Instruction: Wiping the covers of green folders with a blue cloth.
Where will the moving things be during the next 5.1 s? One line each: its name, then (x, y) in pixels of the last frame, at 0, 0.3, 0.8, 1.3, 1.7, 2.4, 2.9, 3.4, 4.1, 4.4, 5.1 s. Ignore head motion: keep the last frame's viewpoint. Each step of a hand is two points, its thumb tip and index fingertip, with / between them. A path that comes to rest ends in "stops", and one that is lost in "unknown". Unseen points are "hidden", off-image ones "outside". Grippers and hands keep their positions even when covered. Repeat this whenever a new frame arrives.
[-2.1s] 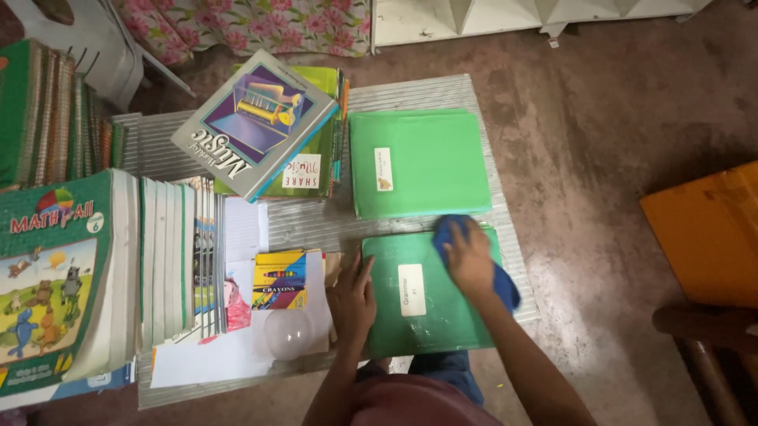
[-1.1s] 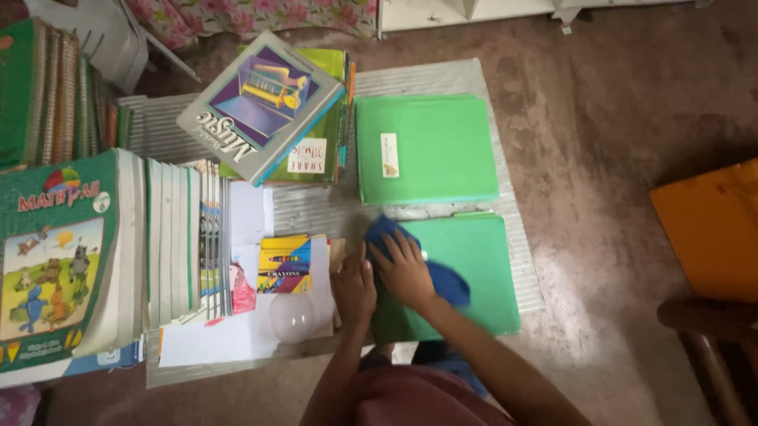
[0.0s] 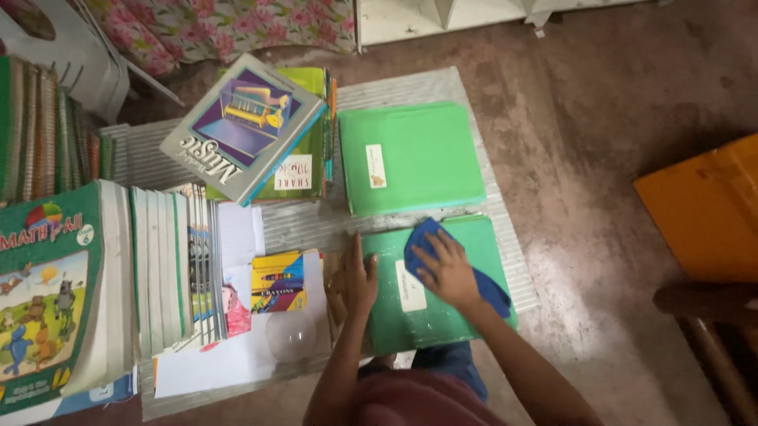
blue cloth: (450, 263) (481, 260) (440, 307) (444, 251) (506, 255) (508, 254) (492, 240) (533, 304) (552, 318) (421, 310) (397, 295)
light green folder with picture label: (412, 159) (412, 159) (412, 159) (412, 159) (412, 159) (412, 159) (416, 166) (436, 230) (438, 284) stops
left hand: (377, 257)/(359, 234) (376, 258)/(358, 236) (376, 258)/(358, 237) (368, 257)/(357, 235) (369, 255)/(359, 235) (376, 234)/(358, 216) (354, 209)/(353, 210) (387, 292)/(362, 272) (378, 343)/(377, 338) (374, 337)/(375, 344) (373, 338)/(373, 344)
right hand: (417, 270)/(411, 246) (453, 258)/(459, 232) (401, 314)/(398, 288) (409, 256)/(405, 235) (489, 247)/(496, 237) (491, 214)/(493, 200) (487, 197)/(495, 188) (542, 271)/(532, 260) (552, 299)/(553, 264) (403, 326)/(400, 289) (376, 305)/(372, 274)

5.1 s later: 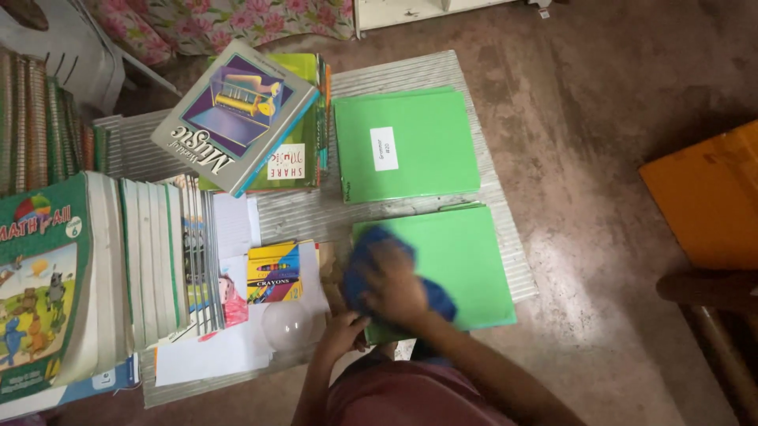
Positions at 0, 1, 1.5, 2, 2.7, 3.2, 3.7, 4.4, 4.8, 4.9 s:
blue cloth: (388, 279) (415, 299) (479, 294) (461, 248) (406, 257) (455, 274) (390, 263) (406, 299) (446, 242) (458, 241)
light green folder with picture label: (434, 272) (433, 273) (460, 282) (436, 285) (437, 279) (437, 278) (438, 283) stops
left hand: (366, 322)/(367, 328) (369, 321)/(368, 328) (391, 323)/(382, 263) (388, 303)/(389, 305) (352, 292)/(388, 296) (376, 320)/(367, 306) (345, 293)/(381, 293) (339, 290)/(383, 292) (340, 288)/(386, 298) (340, 289)/(385, 298)
right hand: (367, 289)/(363, 257) (399, 349)/(391, 307) (496, 315)/(474, 289) (453, 290)/(460, 250) (386, 296)/(384, 265) (430, 313)/(436, 273) (370, 298)/(366, 264) (383, 335)/(381, 293) (413, 260)/(425, 224) (424, 259)/(439, 224)

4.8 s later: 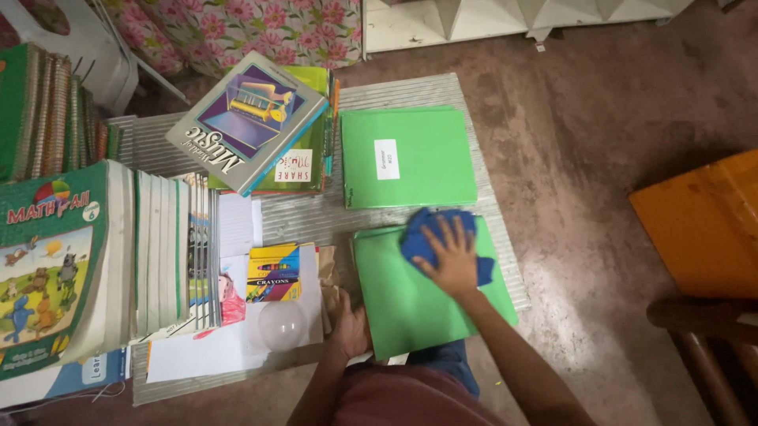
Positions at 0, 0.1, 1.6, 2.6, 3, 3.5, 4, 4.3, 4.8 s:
blue cloth: (443, 244) (454, 243) (474, 250) (506, 289) (523, 310) (482, 167) (453, 261) (453, 252) (397, 275)
light green folder with picture label: (434, 286) (432, 287) (432, 287) (441, 293) (462, 283) (422, 153) (410, 158) stops
left hand: (339, 290)/(384, 301) (339, 291)/(383, 300) (380, 312)/(390, 307) (398, 352)/(415, 328) (397, 306)/(398, 297) (380, 189)/(357, 171) (371, 241)/(357, 217) (366, 249)/(351, 224) (355, 254)/(355, 233)
right hand: (411, 261)/(423, 226) (422, 260)/(436, 227) (440, 269)/(457, 237) unknown

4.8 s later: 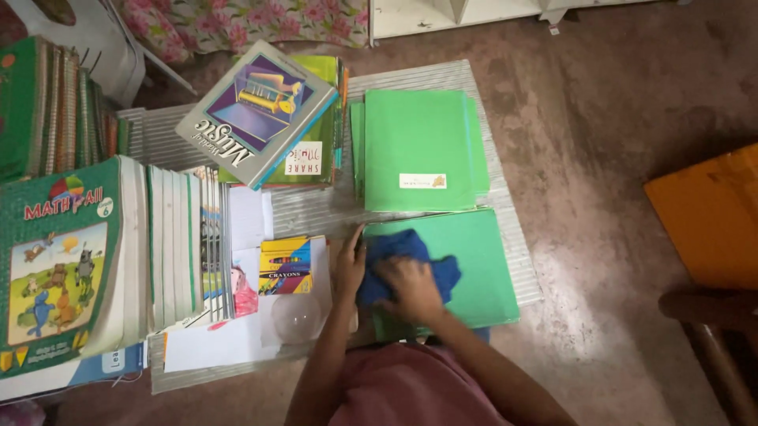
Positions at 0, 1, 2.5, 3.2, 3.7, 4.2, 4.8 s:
blue cloth: (405, 267) (486, 242) (528, 314) (535, 307) (578, 300) (459, 269) (473, 269)
dark green folder with white label: (442, 275) (442, 275) (441, 270) (442, 268) (468, 288) (438, 289) (440, 292)
left hand: (363, 245)/(363, 224) (365, 246)/(364, 226) (413, 324)/(436, 298) (403, 322)/(431, 305) (387, 294)/(395, 271) (367, 277)/(359, 279) (348, 279)/(346, 285)
right hand: (383, 299)/(385, 262) (444, 249)/(460, 221) (516, 336)/(519, 300) (518, 324)/(514, 299) (571, 301)/(571, 281) (423, 280)/(424, 261) (434, 283)/(441, 261)

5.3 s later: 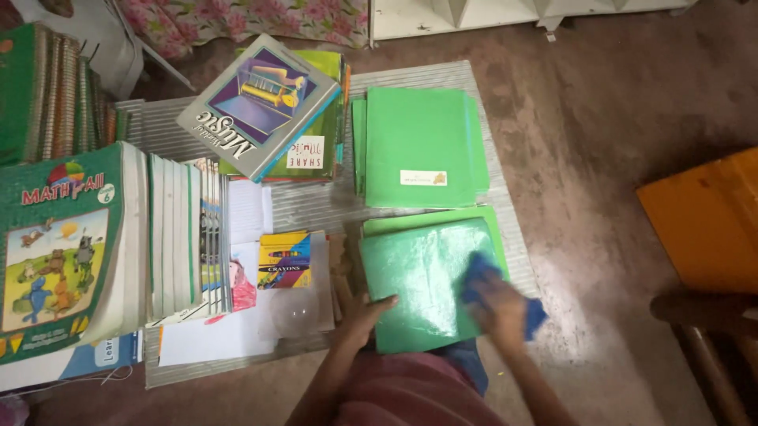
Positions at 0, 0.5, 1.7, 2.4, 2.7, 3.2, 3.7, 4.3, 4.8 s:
blue cloth: (497, 293) (458, 268) (454, 273) (454, 273) (454, 273) (445, 266) (475, 244) (465, 267) (467, 268)
dark green folder with white label: (431, 284) (391, 231) (429, 152) (414, 152) stops
left hand: (394, 299)/(389, 293) (346, 323)/(351, 307) (378, 191)/(361, 169) (375, 184)/(357, 163) (374, 188)/(358, 165) (371, 242)/(360, 211) (373, 248)/(367, 223) stops
right hand: (469, 304)/(470, 284) (469, 256)/(478, 234) (462, 169)/(488, 141) (454, 181)/(465, 165) (452, 181)/(465, 164) (416, 260)/(436, 230) (451, 232)/(475, 208) (438, 270)/(453, 240) (443, 265)/(461, 239)

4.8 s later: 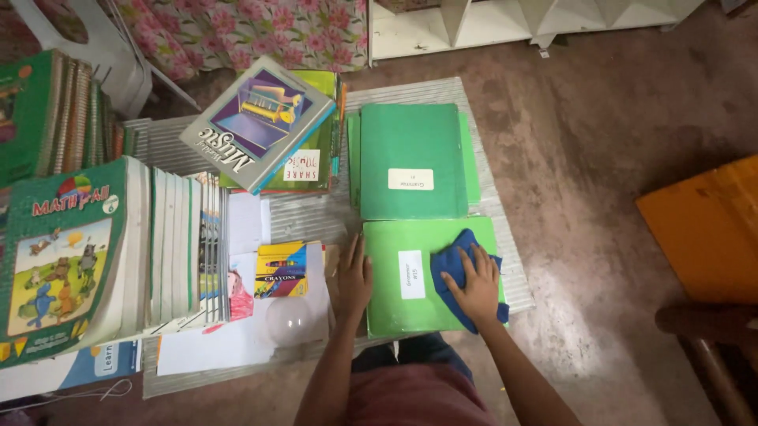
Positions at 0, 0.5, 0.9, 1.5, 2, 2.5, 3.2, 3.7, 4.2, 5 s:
blue cloth: (467, 278) (468, 276) (479, 258) (469, 289) (428, 296) (440, 282) (465, 272) (462, 271) (465, 268) (411, 268)
left hand: (370, 257)/(366, 236) (369, 259)/(364, 236) (403, 342)/(381, 284) (398, 334)/(383, 289) (396, 336)/(384, 295) (401, 334)/(383, 291) (400, 338)/(383, 292) (395, 331)/(400, 313) (399, 334)/(398, 294) (394, 330)/(395, 300)
right hand: (440, 274)/(458, 248) (442, 273)/(458, 248) (454, 250)/(476, 226) (449, 301)/(446, 264) (411, 309)/(408, 273) (413, 286)/(425, 254) (440, 269)/(454, 243) (440, 268)/(454, 243) (442, 266)/(457, 241) (397, 285)/(384, 254)

